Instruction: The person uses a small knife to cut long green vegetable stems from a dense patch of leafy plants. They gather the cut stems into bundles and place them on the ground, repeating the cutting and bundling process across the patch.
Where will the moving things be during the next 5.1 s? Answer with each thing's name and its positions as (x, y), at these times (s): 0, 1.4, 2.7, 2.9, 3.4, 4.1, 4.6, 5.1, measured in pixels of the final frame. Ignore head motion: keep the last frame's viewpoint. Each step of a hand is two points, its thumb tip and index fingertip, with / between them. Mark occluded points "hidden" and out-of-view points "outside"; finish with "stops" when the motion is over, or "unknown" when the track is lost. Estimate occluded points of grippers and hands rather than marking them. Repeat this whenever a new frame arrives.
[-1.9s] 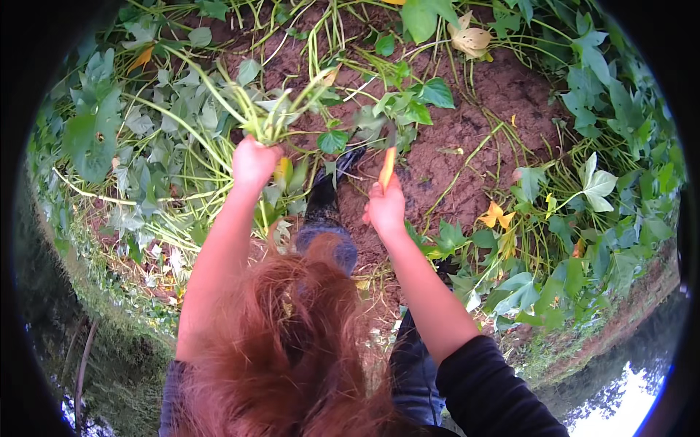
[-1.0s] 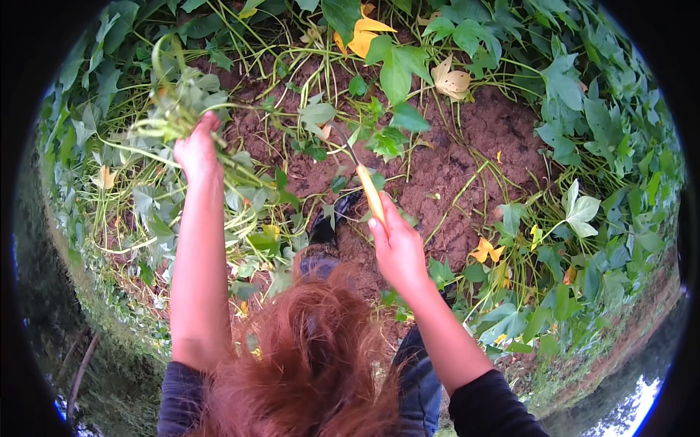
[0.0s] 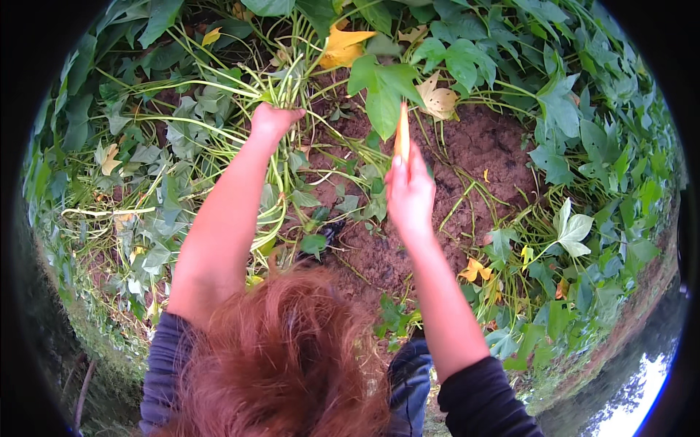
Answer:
small sickle with orange handle: (402, 120) (321, 199) (473, 267) (527, 297) (525, 320) (556, 233) (583, 212) (538, 260)
bundle of leafy green stems: (271, 104) (276, 113) (199, 211) (289, 225) (391, 245) (388, 241) (398, 232) (407, 224)
left hand: (303, 113)/(282, 110) (311, 124)/(285, 117) (217, 221)/(214, 207) (325, 234)/(312, 220) (412, 267)/(402, 248) (413, 270)/(405, 256) (423, 263)/(414, 245) (428, 253)/(419, 236)
right hand: (393, 160)/(404, 142) (325, 241)/(333, 221) (467, 294)/(469, 284) (516, 310)/(512, 310) (511, 335)/(515, 330) (550, 240)/(550, 237) (569, 225)/(567, 225) (531, 267)/(534, 264)

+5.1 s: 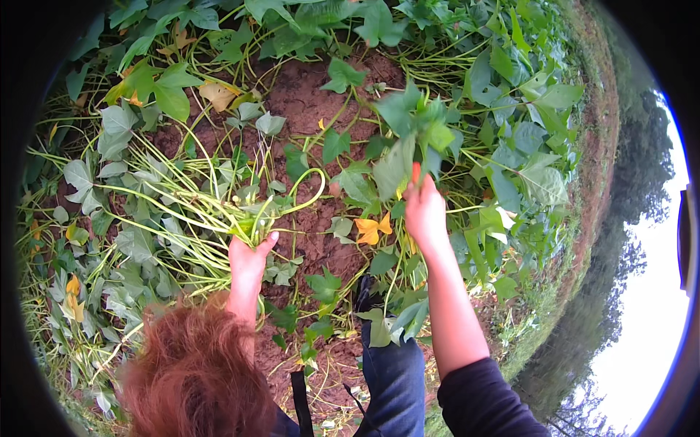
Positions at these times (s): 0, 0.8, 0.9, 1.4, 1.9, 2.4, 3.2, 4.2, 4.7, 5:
small sickle with orange handle: (416, 173) (432, 216) (438, 262) (458, 56) (517, 158) (455, 283) (431, 136) (413, 131) (428, 245) (376, 212)
bundle of leafy green stems: (238, 216) (242, 214) (240, 218) (244, 218) (239, 223) (237, 223) (239, 237) (237, 240) (240, 230) (236, 233)
left hand: (276, 235)/(262, 222) (278, 237)/(266, 224) (277, 237)/(264, 223) (286, 238)/(272, 224) (280, 240)/(267, 230) (285, 245)/(271, 234) (270, 260)/(257, 247) (271, 263)/(258, 250) (274, 254)/(260, 241) (270, 254)/(258, 239)
right hand: (410, 186)/(415, 180) (422, 263)/(433, 248) (427, 310)/(442, 290) (445, 86)/(459, 76) (498, 150)/(491, 145) (406, 293)/(409, 288) (426, 147)/(420, 156) (416, 141)/(407, 139) (424, 294)/(418, 279) (378, 215)/(371, 212)

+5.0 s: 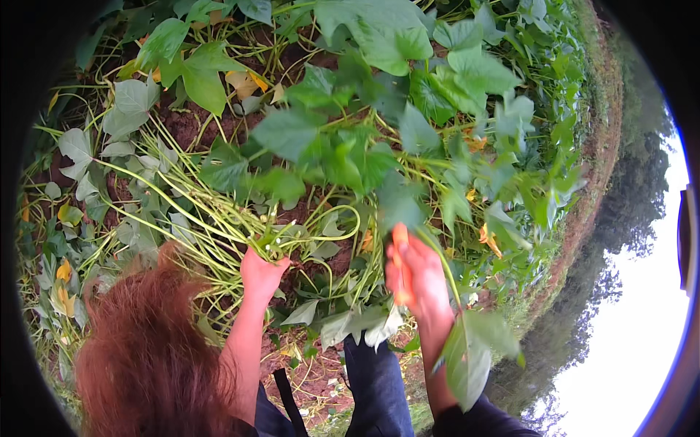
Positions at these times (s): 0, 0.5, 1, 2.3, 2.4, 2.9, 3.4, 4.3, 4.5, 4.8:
small sickle with orange handle: (400, 238) (444, 307) (409, 306) (466, 309) (464, 283) (443, 212) (452, 155) (398, 140) (395, 165) (413, 170)
bundle of leafy green stems: (252, 232) (250, 229) (251, 233) (68, 341) hidden (176, 242) (253, 203) (253, 213) (250, 215) (227, 222)
right hand: (402, 242)/(395, 237) (427, 349)/(426, 335) (402, 353)/(400, 334) (459, 339)/(449, 330) (455, 310)/(447, 301) (436, 225)/(429, 220) (448, 163)/(440, 163) (395, 162)/(398, 159) (392, 194)/(390, 190) (408, 192)/(401, 194)

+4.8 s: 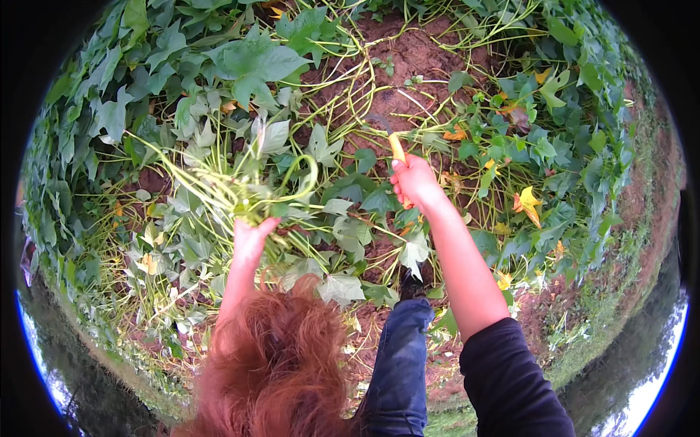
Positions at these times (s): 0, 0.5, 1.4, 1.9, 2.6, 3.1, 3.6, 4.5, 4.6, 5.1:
small sickle with orange handle: (395, 142) (397, 125) (382, 81) (421, 102) (484, 37) (472, 228) (478, 208) (469, 227) (470, 228) (443, 286)
bundle of leafy green stems: (249, 202) (268, 167) (300, 95) (263, 157) (178, 245) (251, 224) (317, 216) (404, 198) (406, 197) (408, 211)
left hand: (275, 220)/(270, 207) (293, 173)/(287, 159) (320, 101)/(320, 97) (278, 170)/(265, 145) (172, 276)/(170, 258) (262, 246)/(252, 223) (343, 235)/(333, 217) (424, 222)/(414, 210) (425, 223)/(414, 211) (428, 241)/(420, 215)
right hand: (391, 162)/(390, 166) (394, 152)/(397, 150) (388, 110)/(393, 102) (412, 121)/(412, 125) (478, 33)/(470, 38) (464, 243)/(463, 240) (473, 219)/(468, 221) (460, 235)/(460, 238) (463, 236)/(461, 240) (441, 311)/(433, 305)

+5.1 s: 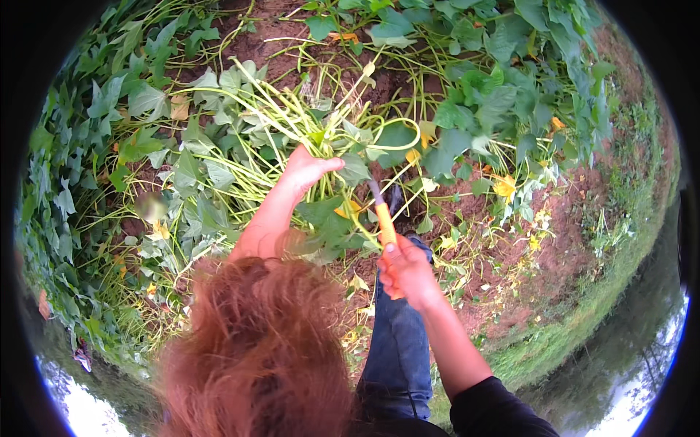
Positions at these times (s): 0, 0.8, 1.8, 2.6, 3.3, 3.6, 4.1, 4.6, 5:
small sickle with orange handle: (382, 210) (365, 266) (316, 103) (337, 262) (391, 102) (412, 102) (445, 276) (299, 78) (299, 78)
bundle of leafy green stems: (306, 142) (269, 189) (206, 227) (202, 207) (231, 185) (247, 182) (273, 184) (239, 201) (245, 196)
left hand: (341, 163)/(329, 140) (300, 218)/(293, 192) (227, 267)/(228, 254) (233, 236)/(232, 220) (262, 197)/(253, 180) (275, 197)/(265, 178) (297, 208)/(291, 187) (265, 220)/(255, 202) (267, 223)/(256, 209)
right hand: (388, 242)/(380, 239) (372, 307)/(363, 295) (312, 121)/(322, 120) (356, 311)/(364, 286) (396, 122)/(405, 118) (416, 121)/(422, 120) (471, 287)/(472, 283) (352, 100)/(353, 81) (410, 136)/(414, 130)

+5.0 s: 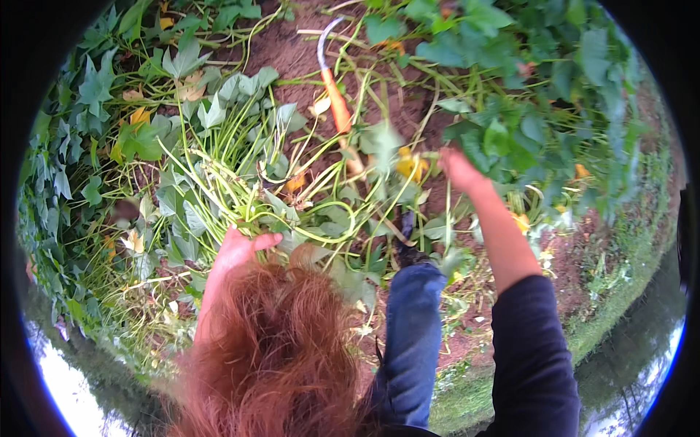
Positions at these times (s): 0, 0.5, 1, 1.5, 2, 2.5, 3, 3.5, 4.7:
bundle of leafy green stems: (249, 210) (51, 306) hidden hidden hidden hidden hidden hidden hidden
left hand: (272, 245)/(259, 225) (66, 351)/(59, 295) unknown
right hand: (433, 162)/(437, 156) (666, 331)/(670, 313) unknown

